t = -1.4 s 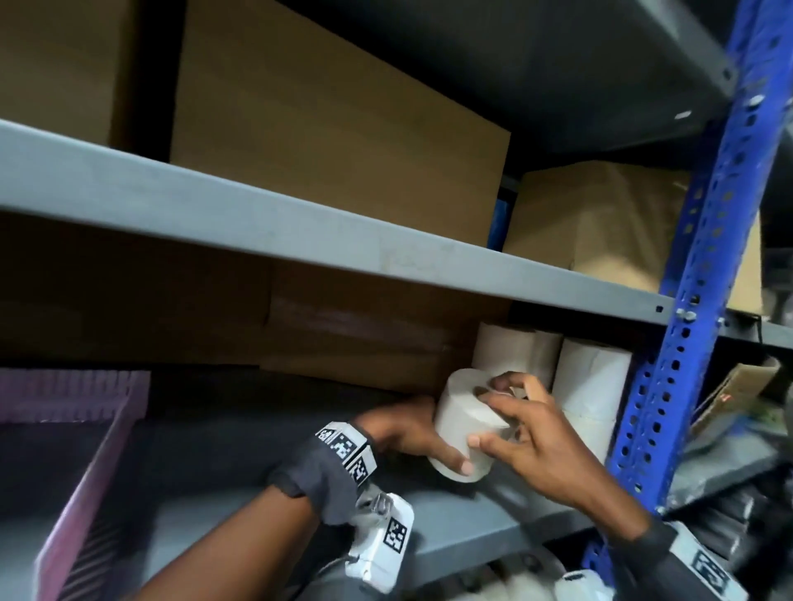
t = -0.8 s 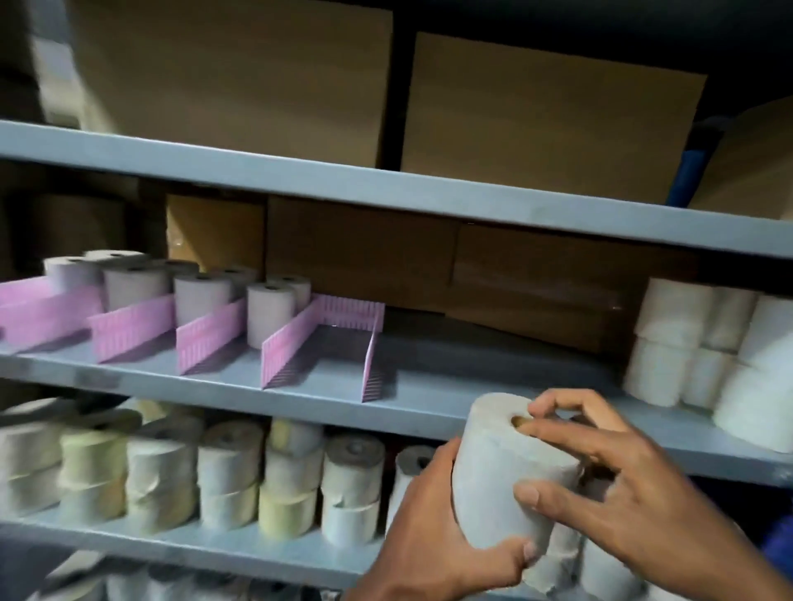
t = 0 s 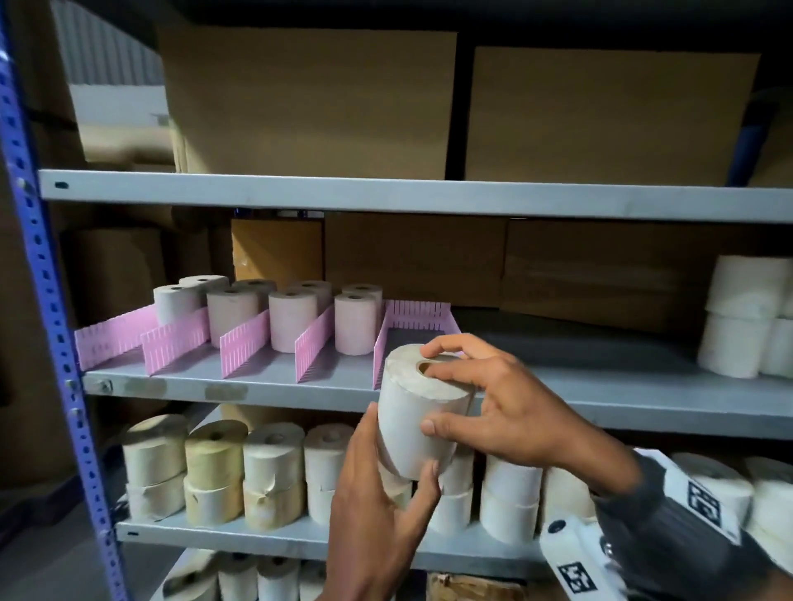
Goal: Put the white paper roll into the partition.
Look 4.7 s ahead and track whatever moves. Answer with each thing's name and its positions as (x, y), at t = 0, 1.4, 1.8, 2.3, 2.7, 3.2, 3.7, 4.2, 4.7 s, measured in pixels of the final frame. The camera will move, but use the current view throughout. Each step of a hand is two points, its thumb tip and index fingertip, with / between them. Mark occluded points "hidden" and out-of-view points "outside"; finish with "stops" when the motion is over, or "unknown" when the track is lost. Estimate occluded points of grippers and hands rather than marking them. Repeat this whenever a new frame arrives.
white paper roll: (421, 411) (419, 322) (419, 317) (419, 314) stops
left hand: (439, 475)/(391, 401) (435, 383)/(437, 396) (436, 388)/(435, 402) (432, 419)/(430, 408) (442, 441)/(428, 414) (641, 495)/(634, 433) (778, 384)/(761, 337) (753, 317)/(751, 303) (759, 311)/(749, 287)
right hand: (425, 426)/(415, 378) (418, 316)/(427, 309) (418, 310)/(418, 292) (417, 303)/(421, 291) (474, 334)/(472, 316) (680, 422)/(681, 408) outside (779, 283)/outside (738, 268)/(736, 250)

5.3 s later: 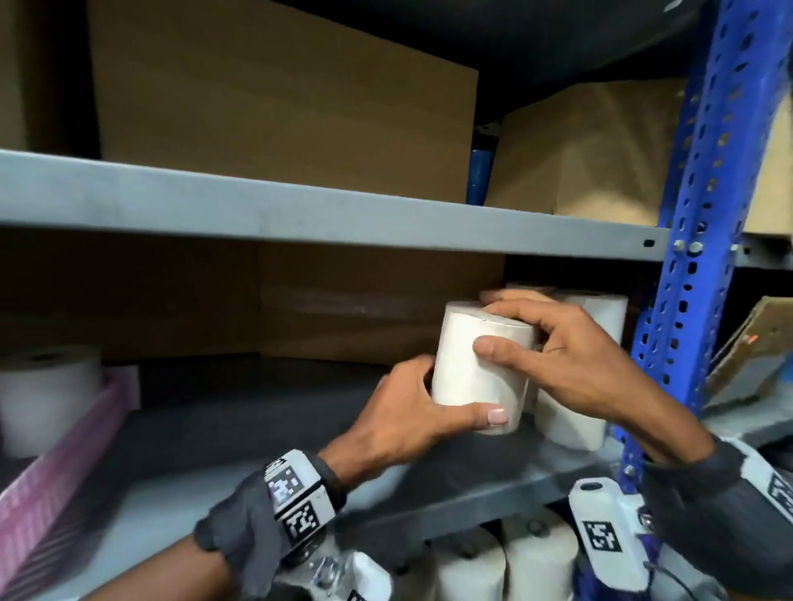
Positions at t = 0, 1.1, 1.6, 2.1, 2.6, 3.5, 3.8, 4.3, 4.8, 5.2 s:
white paper roll: (482, 367) hidden outside outside outside (1, 443) (6, 438) stops

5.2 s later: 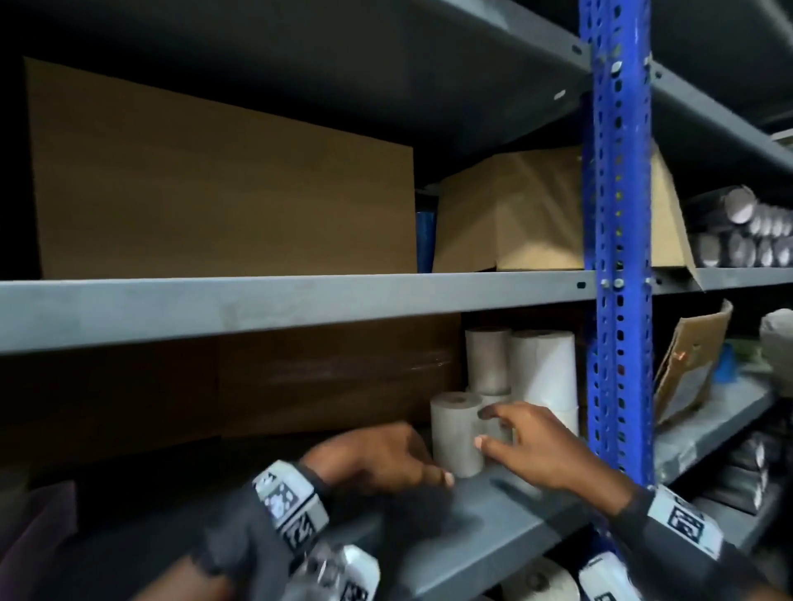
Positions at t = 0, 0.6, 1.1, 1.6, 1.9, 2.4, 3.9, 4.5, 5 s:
left hand: (455, 477)/(430, 486) (454, 459)/(454, 440) (469, 489)/(472, 449) unknown
right hand: (475, 442)/(477, 416) (448, 423)/(446, 397) (470, 428)/(454, 403) unknown

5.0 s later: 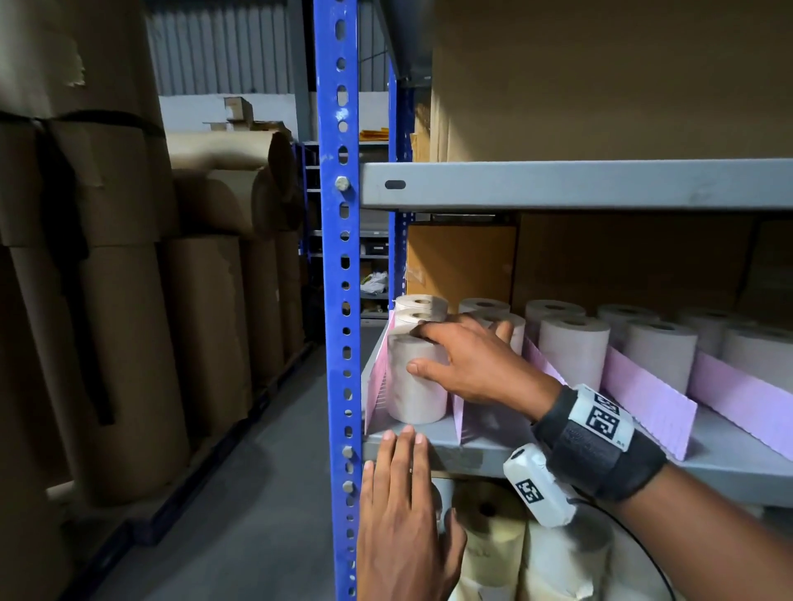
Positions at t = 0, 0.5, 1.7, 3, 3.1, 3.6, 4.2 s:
left hand: (453, 527)/(416, 459) (449, 528)/(421, 435) unknown
right hand: (408, 358)/(412, 333) (412, 357)/(415, 328) outside outside outside outside outside

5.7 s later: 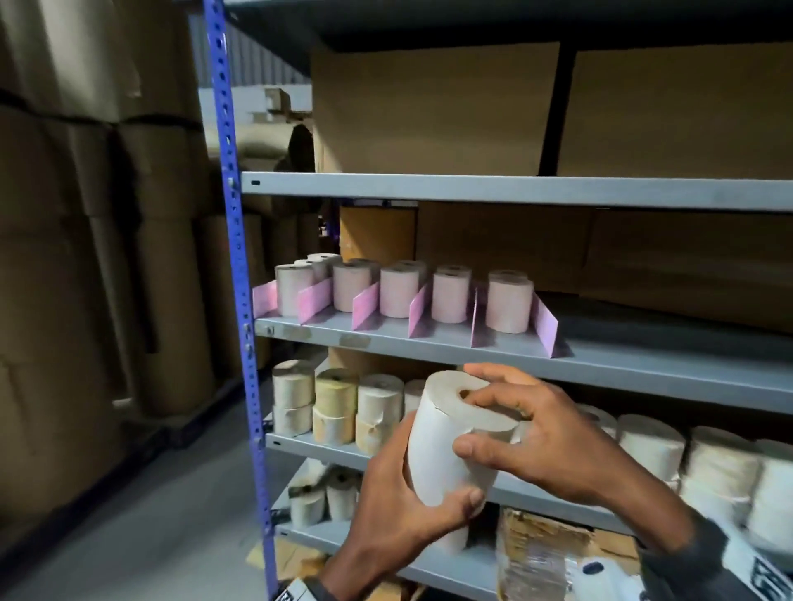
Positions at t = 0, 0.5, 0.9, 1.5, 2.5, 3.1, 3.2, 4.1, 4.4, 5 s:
white paper roll: (456, 440) (291, 382) (280, 326) (321, 301) (334, 298) stops
left hand: (482, 486)/(446, 404) (294, 436)/(274, 375) (299, 451)/(296, 395) (331, 393)/(325, 348) (329, 368)/(324, 322) (321, 425)/(326, 389) (341, 433)/(349, 400) outside outside outside
right hand: (469, 455)/(459, 405) (265, 375)/(289, 352) (256, 315)/(283, 307) (301, 288)/(318, 282) (320, 286)/(334, 277) (369, 390)/(382, 376) (397, 405)/(411, 390) outside outside outside

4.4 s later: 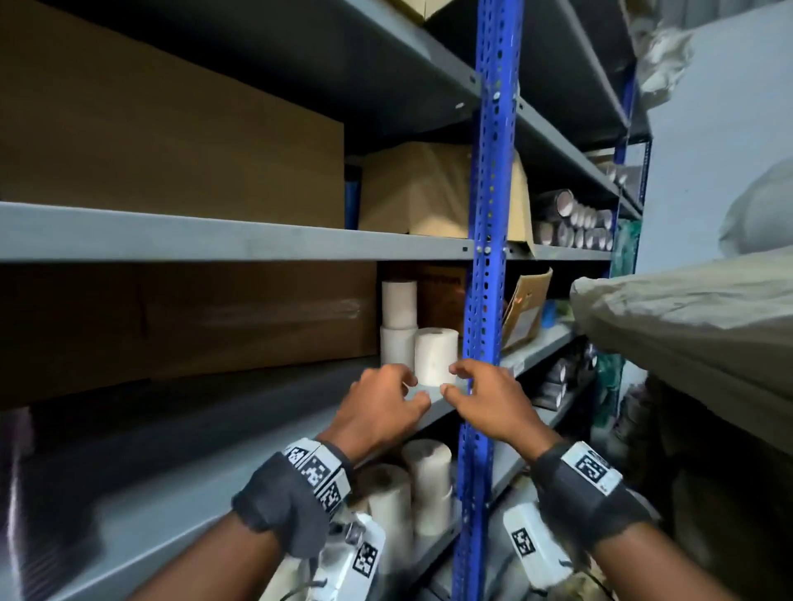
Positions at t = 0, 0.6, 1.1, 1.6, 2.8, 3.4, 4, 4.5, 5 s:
white paper roll: (435, 357) (433, 357) (432, 355) (438, 334) hidden hidden hidden hidden hidden
left hand: (427, 398)/(416, 389) (422, 375)/(411, 377) (427, 377)/(421, 374) (450, 371)/(439, 342) unknown
right hand: (442, 390)/(448, 372) (431, 344)/(441, 331) (426, 348)/(431, 331) (435, 325)/(433, 308) unknown

